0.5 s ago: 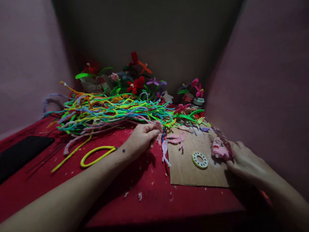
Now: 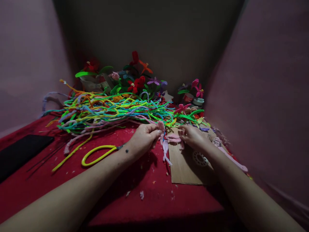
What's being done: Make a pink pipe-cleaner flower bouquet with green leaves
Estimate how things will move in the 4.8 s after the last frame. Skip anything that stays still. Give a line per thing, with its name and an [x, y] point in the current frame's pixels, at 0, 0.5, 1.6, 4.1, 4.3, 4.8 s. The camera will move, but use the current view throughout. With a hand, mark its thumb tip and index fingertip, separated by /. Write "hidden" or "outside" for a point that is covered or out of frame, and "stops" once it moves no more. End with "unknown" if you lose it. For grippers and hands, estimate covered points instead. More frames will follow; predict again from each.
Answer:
pink pipe-cleaner petal: [161, 127] [163, 127] [167, 133] [166, 132] [166, 133] [169, 136]
pink pipe-cleaner petal: [182, 135] [184, 128] [172, 135] [170, 132] [169, 133] [172, 134]
left hand: [162, 132]/[160, 139] [164, 133]/[162, 139] [165, 137]/[161, 145] [164, 137]/[164, 144] [165, 136]/[162, 145] [167, 137]/[167, 145]
right hand: [182, 133]/[178, 132] [185, 123]/[186, 128] [173, 133]/[173, 138] [169, 138]/[168, 145] [169, 139]/[164, 142] [167, 141]/[164, 144]

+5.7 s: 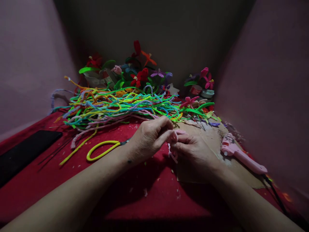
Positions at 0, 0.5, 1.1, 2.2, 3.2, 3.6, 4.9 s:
pink pipe-cleaner petal: [173, 137] [173, 136] [173, 136] [180, 134] [182, 134] [182, 135] [181, 138]
pink pipe-cleaner petal: [175, 137] [175, 136] [175, 137] [182, 135] [186, 135] [185, 136] [184, 140]
left hand: [173, 132]/[175, 132] [172, 130]/[174, 130] [173, 132]/[175, 134] [176, 137]/[175, 138] [177, 141]/[183, 137] [173, 141]/[184, 136] [179, 137]/[179, 139]
right hand: [171, 145]/[173, 153] [173, 143]/[177, 141] [175, 142]/[172, 147] [180, 137]/[174, 134] [191, 138]/[185, 128] [191, 139]/[183, 131] [181, 141]/[175, 141]

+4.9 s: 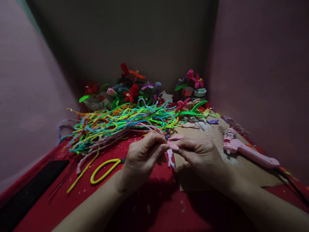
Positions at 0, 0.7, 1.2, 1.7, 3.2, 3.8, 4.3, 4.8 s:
left hand: [168, 146]/[169, 149] [172, 146]/[172, 145] [167, 144]/[167, 146] [167, 146]/[167, 148] [154, 129]/[159, 129] [168, 141]/[169, 144] [166, 143]/[168, 146] [165, 142]/[167, 146]
right hand: [174, 149]/[168, 150] [172, 158]/[177, 163] [172, 156]/[178, 154] [172, 160]/[181, 161] [172, 154]/[180, 154] [171, 155]/[181, 157] [170, 154]/[176, 151] [173, 152]/[171, 156]

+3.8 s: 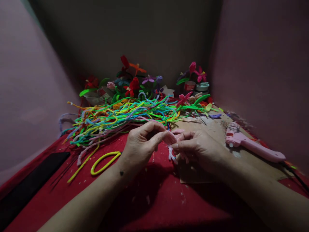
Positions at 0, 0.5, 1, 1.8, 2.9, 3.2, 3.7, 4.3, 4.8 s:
pink pipe-cleaner petal: [169, 137] [169, 137] [168, 137] [172, 129] [167, 133] [166, 132] [168, 132] [165, 131] [170, 138]
pink pipe-cleaner petal: [171, 139] [171, 138] [170, 137] [175, 130] [169, 133] [169, 132] [171, 133] [169, 131] [172, 139]
left hand: [168, 133]/[169, 135] [166, 134]/[168, 137] [165, 133]/[167, 137] [170, 131]/[164, 134] [174, 138]/[173, 141] [174, 137]/[174, 140] [175, 136]/[175, 149] [172, 131]/[170, 149] [176, 143]/[177, 154]
right hand: [171, 147]/[182, 149] [170, 146]/[176, 143] [173, 144]/[171, 148] [175, 141]/[175, 141] [170, 142]/[181, 143] [171, 142]/[178, 142] [171, 139]/[179, 141] [173, 136]/[175, 132] [174, 138]/[171, 132]

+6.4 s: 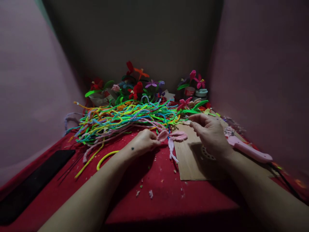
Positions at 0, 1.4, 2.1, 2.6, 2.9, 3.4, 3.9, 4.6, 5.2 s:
pink hot glue gun: [239, 144] [239, 144] [239, 144] [232, 139] [241, 133] [214, 112] [199, 123] [201, 125] [200, 125]
pink pipe-cleaner petal: [178, 133] [176, 133] [181, 134] [179, 132] [176, 130] [165, 123] stops
left hand: [161, 144]/[154, 148] [180, 139]/[173, 149] [183, 141]/[183, 152] [183, 139]/[183, 144] [178, 137]/[177, 141] [168, 128]/[170, 138] [165, 127]/[166, 134] stops
right hand: [190, 122]/[189, 120] [177, 136]/[173, 130] [187, 128]/[181, 128] [239, 147]/[234, 134] [242, 142]/[241, 132] [207, 122]/[202, 123] [191, 133]/[190, 135] [192, 137]/[191, 137] [192, 135]/[186, 128]

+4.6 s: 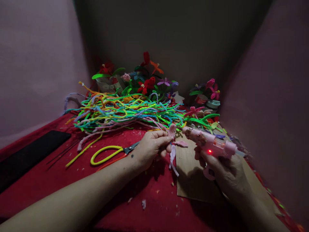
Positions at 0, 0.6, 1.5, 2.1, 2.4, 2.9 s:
right hand: [202, 154]/[199, 152] [203, 153]/[196, 141] [202, 154]/[196, 145] [204, 154]/[197, 143] [202, 155]/[195, 141] [202, 154]/[194, 138]

